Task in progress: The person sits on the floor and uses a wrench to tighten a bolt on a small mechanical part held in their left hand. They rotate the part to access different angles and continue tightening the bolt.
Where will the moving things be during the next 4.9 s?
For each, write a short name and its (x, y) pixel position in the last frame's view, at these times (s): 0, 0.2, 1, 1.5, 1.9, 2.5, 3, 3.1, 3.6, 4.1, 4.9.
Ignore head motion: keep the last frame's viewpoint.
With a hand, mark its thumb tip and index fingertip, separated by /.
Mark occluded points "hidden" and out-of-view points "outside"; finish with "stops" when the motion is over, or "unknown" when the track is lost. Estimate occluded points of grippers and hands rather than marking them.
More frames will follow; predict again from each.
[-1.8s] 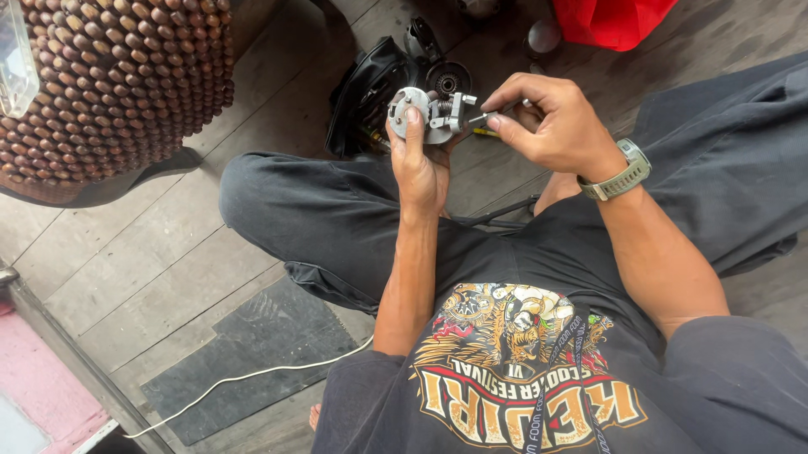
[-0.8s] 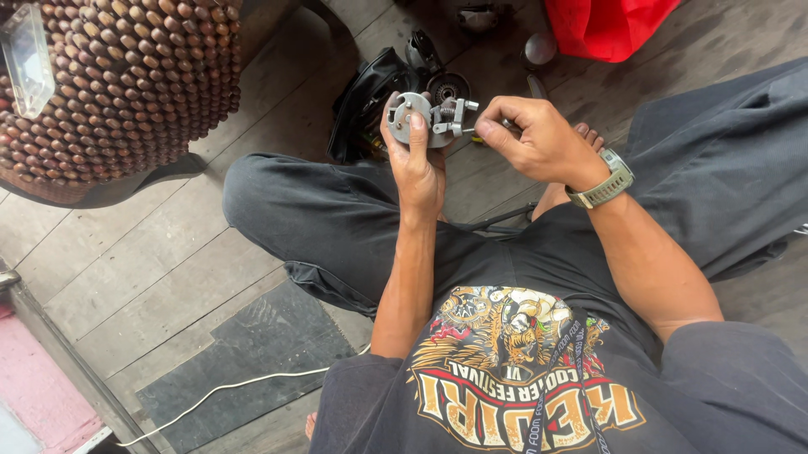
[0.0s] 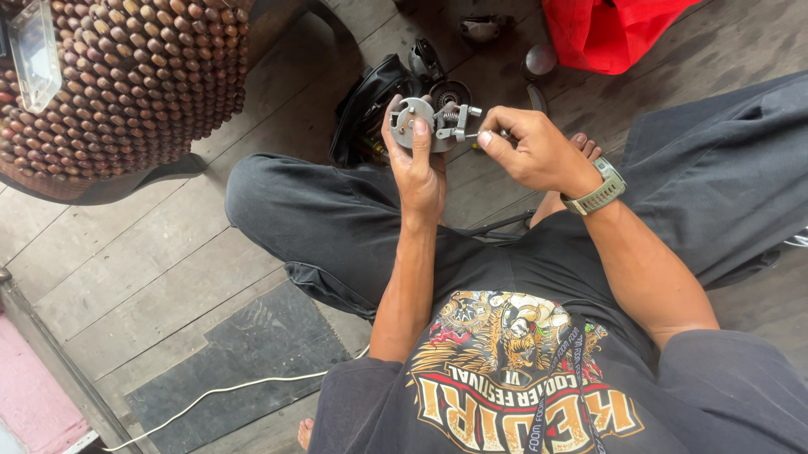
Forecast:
small silver bolt: (473, 136) (472, 135) (476, 132) (472, 139) (471, 140) (463, 138) (459, 135) (460, 133) (463, 129) (452, 121) (451, 130)
small silver combination wrench: hidden hidden hidden hidden hidden hidden hidden hidden (483, 130) (486, 137) (472, 145)
left hand: (419, 125)/(395, 99) (417, 125)/(392, 98) (416, 125)/(387, 99) (420, 129)/(389, 99) (413, 138)/(380, 110) (403, 145)/(380, 126) (400, 145)/(375, 133) (402, 144)/(376, 133) (412, 143)/(378, 132) (406, 140)/(377, 132) (393, 143)/(371, 129)
right hand: (478, 130)/(491, 149) (480, 126)/(486, 146) (476, 139)/(476, 131) (476, 122)/(481, 152) (487, 121)/(482, 141) (492, 134)/(471, 99) (465, 133)/(456, 112) (464, 132)/(457, 110) (471, 131)/(461, 107) (487, 142)/(476, 117) (471, 165)/(474, 149)

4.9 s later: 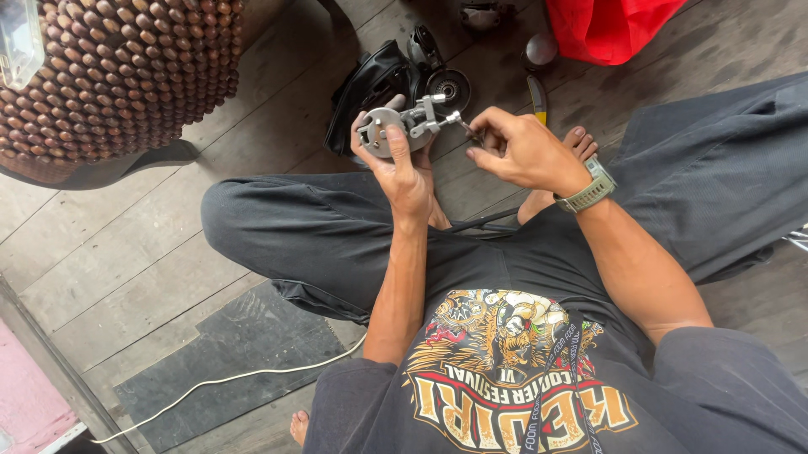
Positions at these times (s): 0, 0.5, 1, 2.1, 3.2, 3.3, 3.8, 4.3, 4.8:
small silver bolt: (451, 119) (463, 138) (462, 142) (465, 144) (479, 145) (481, 149) (467, 141) (456, 136) (456, 122)
small silver combination wrench: (472, 134) (499, 131) (487, 124) (487, 123) (509, 109) (507, 109) (482, 125) (498, 118) (526, 120)
left hand: (391, 129)/(369, 115) (415, 126)/(379, 102) (402, 127)/(390, 103) (417, 133)/(407, 104) (438, 132)/(413, 101) (435, 132)/(421, 103) (416, 131)/(415, 102) (404, 130)/(411, 103) (414, 129)/(392, 112)
right hand: (470, 155)/(473, 138) (490, 125)/(486, 114) (488, 109)/(483, 114) (489, 107)/(479, 114) (513, 92)/(512, 58) (511, 89)/(510, 60) (478, 133)/(474, 119) (483, 120)/(483, 112) (511, 114)/(504, 117)

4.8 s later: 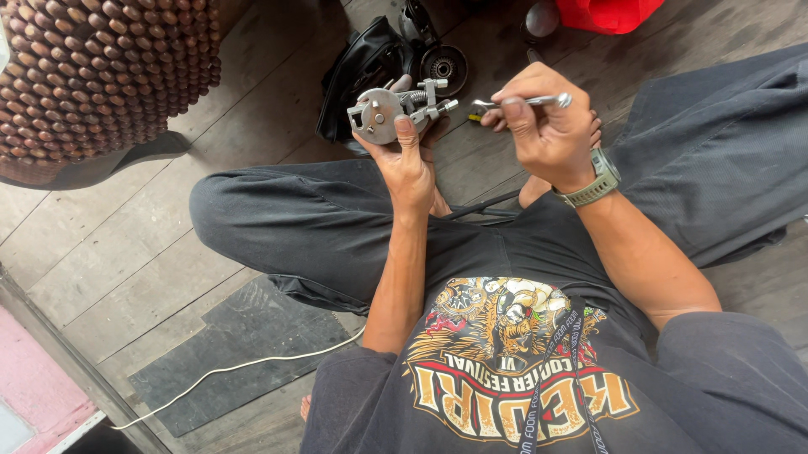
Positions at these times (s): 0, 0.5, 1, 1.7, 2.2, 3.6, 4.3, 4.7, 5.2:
small silver bolt: (448, 106) (444, 105) (442, 105) (468, 123) (452, 112) (460, 120) (451, 114) stops
small silver combination wrench: (521, 102) (487, 130) (471, 139) (500, 86) (497, 128) (517, 75) (476, 147) (470, 149) (483, 138)
left hand: (403, 115)/(380, 97) (392, 115)/(376, 100) (392, 118)/(365, 114) (420, 122)/(396, 92) (400, 114)/(383, 103) (409, 117)/(390, 99) (393, 115)/(372, 110) stops
right hand: (505, 97)/(498, 100) (465, 136)/(471, 116) (458, 141)/(453, 127) (496, 68)/(486, 98) (481, 136)/(477, 121) (511, 66)/(501, 81) (466, 153)/(455, 145) (463, 150)/(450, 149) (467, 139)/(456, 131)

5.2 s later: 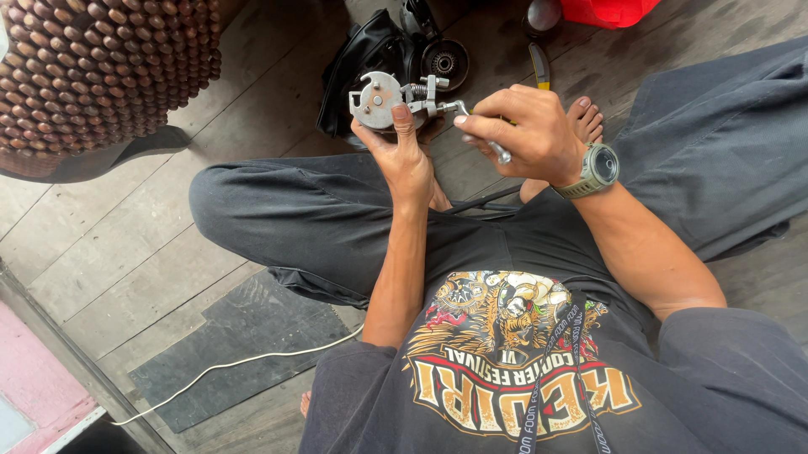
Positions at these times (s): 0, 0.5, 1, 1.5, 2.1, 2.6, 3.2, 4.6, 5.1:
small silver bolt: (448, 107) (454, 111) (462, 118) (460, 115) (447, 111) (445, 111) (453, 115) (449, 111) (447, 112)
small silver combination wrench: (482, 132) (498, 107) (505, 84) (520, 62) (502, 115) (478, 142) (501, 100) (473, 150) (471, 151)
left hand: (392, 104)/(373, 105) (404, 109)/(379, 95) (412, 111)/(389, 91) (410, 111)/(390, 91) (388, 110)/(368, 101) (386, 110)/(365, 103) (413, 102)/(386, 87) (391, 107)/(371, 100) (388, 106)/(372, 104)
right hand: (466, 133)/(455, 125) (479, 113)/(481, 96) (484, 89)/(478, 91) (508, 59)/(494, 74) (483, 116)/(475, 102) (468, 140)/(457, 132) (485, 107)/(476, 100) (464, 147)/(452, 146) (471, 151)/(452, 148)

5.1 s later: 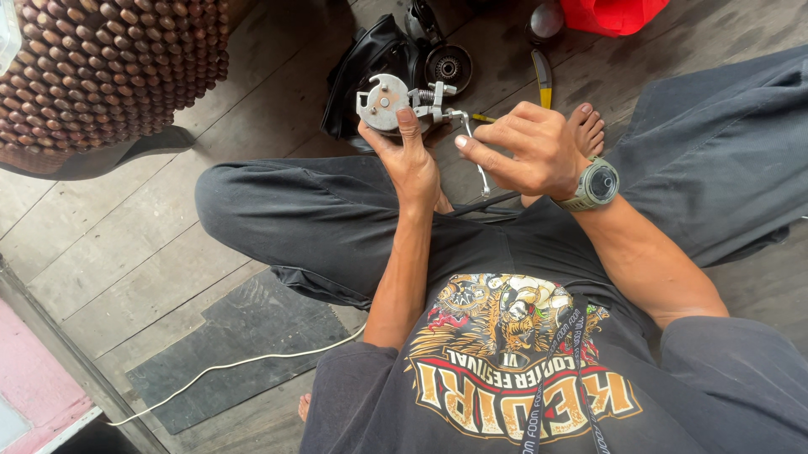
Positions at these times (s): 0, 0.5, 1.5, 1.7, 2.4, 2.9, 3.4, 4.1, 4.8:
small silver bolt: (453, 115) (461, 118) (457, 115) (461, 116) (465, 116) (460, 112) (460, 114) (471, 121) (460, 112)
small silver combination wrench: (476, 154) (501, 114) (487, 145) (494, 136) (540, 85) (488, 147) (481, 149) (512, 79) (484, 150)
left hand: (394, 109)/(378, 106) (417, 105)/(394, 96) (405, 111)/(389, 95) (408, 109)/(387, 93) (414, 112)/(395, 94) (407, 110)/(389, 95) (411, 111)/(390, 93) (423, 114)/(401, 92) (421, 105)/(391, 94)
right hand: (477, 153)/(458, 150) (479, 115)/(473, 104) (469, 141)/(473, 130) (471, 134)/(467, 123) (524, 84)/(515, 84) (475, 142)/(473, 133) (475, 142)/(468, 137) (505, 75)/(492, 88) (479, 146)/(467, 143)

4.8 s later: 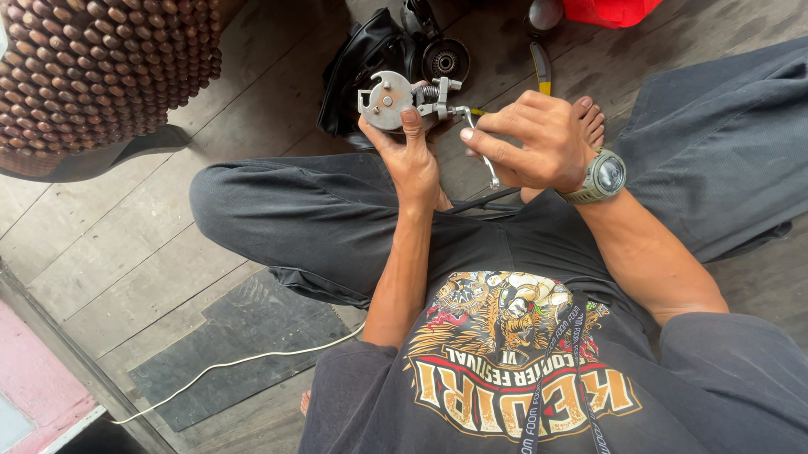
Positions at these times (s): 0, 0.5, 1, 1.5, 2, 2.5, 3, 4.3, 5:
small silver bolt: (456, 110) (463, 114) (464, 115) (462, 110) (465, 114) (471, 117) (465, 111) (466, 114) (459, 110)
small silver combination wrench: (481, 149) (502, 109) (533, 67) (492, 142) (501, 122) (518, 69) (505, 131) (508, 77) (495, 133)
right hand: (476, 145)/(463, 141) (484, 111)/(482, 102) (527, 63)/(509, 67) (478, 140)/(479, 132) (481, 122)/(483, 112) (517, 57)/(499, 79) (495, 131)/(490, 120) (508, 63)/(494, 82) (485, 136)/(479, 122)

